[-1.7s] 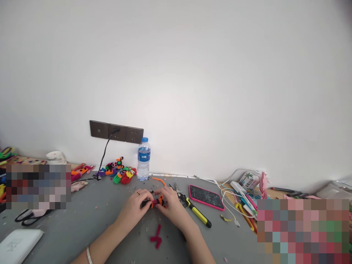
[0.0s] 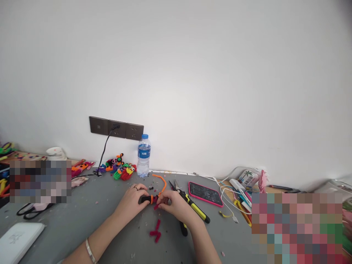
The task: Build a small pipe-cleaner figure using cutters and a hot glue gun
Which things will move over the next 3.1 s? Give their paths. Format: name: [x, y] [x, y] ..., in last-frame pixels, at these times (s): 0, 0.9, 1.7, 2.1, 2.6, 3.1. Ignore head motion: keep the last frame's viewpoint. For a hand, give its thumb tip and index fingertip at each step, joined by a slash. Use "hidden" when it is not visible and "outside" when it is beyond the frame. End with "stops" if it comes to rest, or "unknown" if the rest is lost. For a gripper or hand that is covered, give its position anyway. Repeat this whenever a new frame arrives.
orange, black and purple pipe-cleaner figure: [153, 199] [143, 175] [148, 180] [154, 187] [154, 196] [153, 198]
short magenta pipe-cleaner piece: [157, 205] [159, 202] [155, 189] [152, 213] [154, 214] [153, 196]
left hand: [147, 200]/[149, 199] [143, 179]/[141, 180] [150, 186]/[143, 189] [149, 193]/[149, 189] [149, 200]/[153, 198] [152, 197]/[155, 198]
right hand: [162, 206]/[158, 207] [166, 205]/[160, 205] [158, 189]/[160, 190] [157, 213]/[155, 215] [160, 213]/[157, 215] [158, 197]/[157, 198]

